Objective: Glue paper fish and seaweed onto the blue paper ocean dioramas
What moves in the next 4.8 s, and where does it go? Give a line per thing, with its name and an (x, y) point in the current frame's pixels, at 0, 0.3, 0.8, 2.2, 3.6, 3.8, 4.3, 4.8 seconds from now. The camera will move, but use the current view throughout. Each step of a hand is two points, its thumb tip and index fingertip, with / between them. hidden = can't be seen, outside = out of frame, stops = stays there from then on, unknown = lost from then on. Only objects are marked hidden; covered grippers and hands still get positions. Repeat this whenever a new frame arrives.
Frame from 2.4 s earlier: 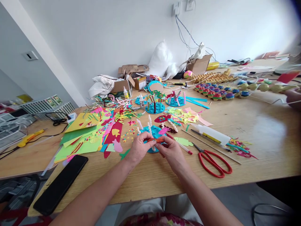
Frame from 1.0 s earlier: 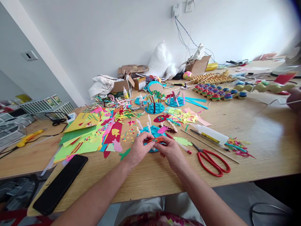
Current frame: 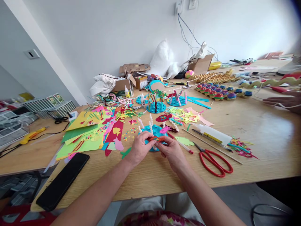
green striped paper fish: (126, 153) (126, 153) (126, 153) (126, 153) (133, 151) (133, 150) (135, 150) (150, 155)
left hand: (155, 141)/(154, 142) (155, 141)/(154, 141) (156, 141)/(154, 135) (156, 142)/(153, 137) (132, 153)/(134, 149) (132, 154)/(134, 149) (138, 146)/(135, 141) (139, 143)/(146, 141)
right hand: (154, 141)/(156, 143) (155, 141)/(156, 142) (154, 140)/(157, 142) (158, 145)/(160, 145) (184, 174)/(182, 179) (184, 175)/(181, 178) (159, 170)/(156, 160) (153, 162)/(157, 164)

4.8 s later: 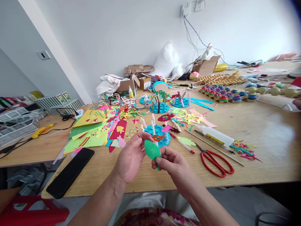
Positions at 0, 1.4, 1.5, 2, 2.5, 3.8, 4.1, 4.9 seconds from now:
green striped paper fish: (152, 151) (155, 153) (146, 153) (150, 144) (141, 142) (127, 151) (134, 154) (140, 164)
large white glue bottle with yellow label: (218, 136) (218, 136) (218, 136) (214, 134) (232, 132) (193, 160) (194, 159) (168, 155)
left hand: (142, 139)/(149, 138) (146, 155)/(151, 155) (144, 154)/(145, 153) (148, 149)/(145, 145) (141, 147)/(139, 144) (123, 154)/(126, 146) (130, 154)/(133, 155) (139, 158)/(145, 154)
right hand: (155, 158)/(158, 160) (180, 156)/(177, 151) (206, 145)/(204, 143) (216, 138)/(219, 138) (226, 141)/(231, 127) (192, 164)/(193, 152) (191, 165)/(194, 151) (165, 161)/(167, 148)

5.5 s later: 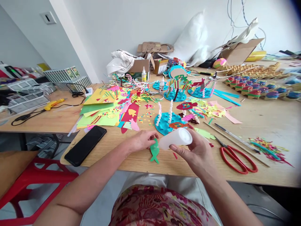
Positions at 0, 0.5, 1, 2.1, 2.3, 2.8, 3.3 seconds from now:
large white glue bottle with yellow label: (175, 139) (172, 138) (171, 137) (168, 137) (170, 138) stops
right hand: (169, 145)/(174, 137) (166, 143)/(171, 136) (165, 141)/(170, 134) stops

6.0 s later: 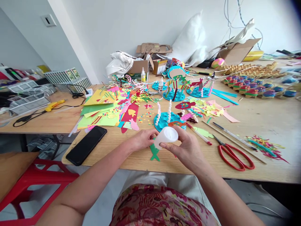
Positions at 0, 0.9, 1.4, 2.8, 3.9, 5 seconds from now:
green striped paper fish: hidden hidden (154, 149) (161, 145) (165, 147) (167, 144)
large white glue bottle with yellow label: (166, 137) (166, 138) (169, 137) (201, 144) (203, 145) (205, 142)
right hand: (159, 142)/(165, 135) (160, 143)/(166, 136) (161, 143)/(166, 135) (193, 149)/(199, 135) (192, 151)/(198, 134) (202, 147)/(209, 133)

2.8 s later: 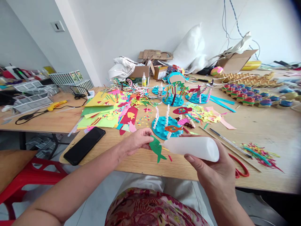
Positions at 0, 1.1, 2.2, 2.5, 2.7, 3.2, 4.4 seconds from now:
green striped paper fish: (157, 148) (160, 150) (162, 147) (162, 147) (163, 148) (161, 149) (153, 144)
large white glue bottle with yellow label: (193, 148) (197, 149) (199, 147) (203, 148) (200, 151) (206, 151) (255, 128)
left hand: (157, 141)/(153, 139) (161, 143)/(155, 140) (160, 138)/(155, 138) (160, 139)/(156, 138) (161, 140)/(156, 139) (158, 140)/(154, 140) (150, 137)/(147, 134)
right hand: (185, 152)/(192, 139) (184, 154)/(191, 139) (195, 151)/(202, 138) (199, 152)/(207, 139) (194, 155)/(202, 140) (202, 154)/(207, 137) (258, 131)/(248, 127)

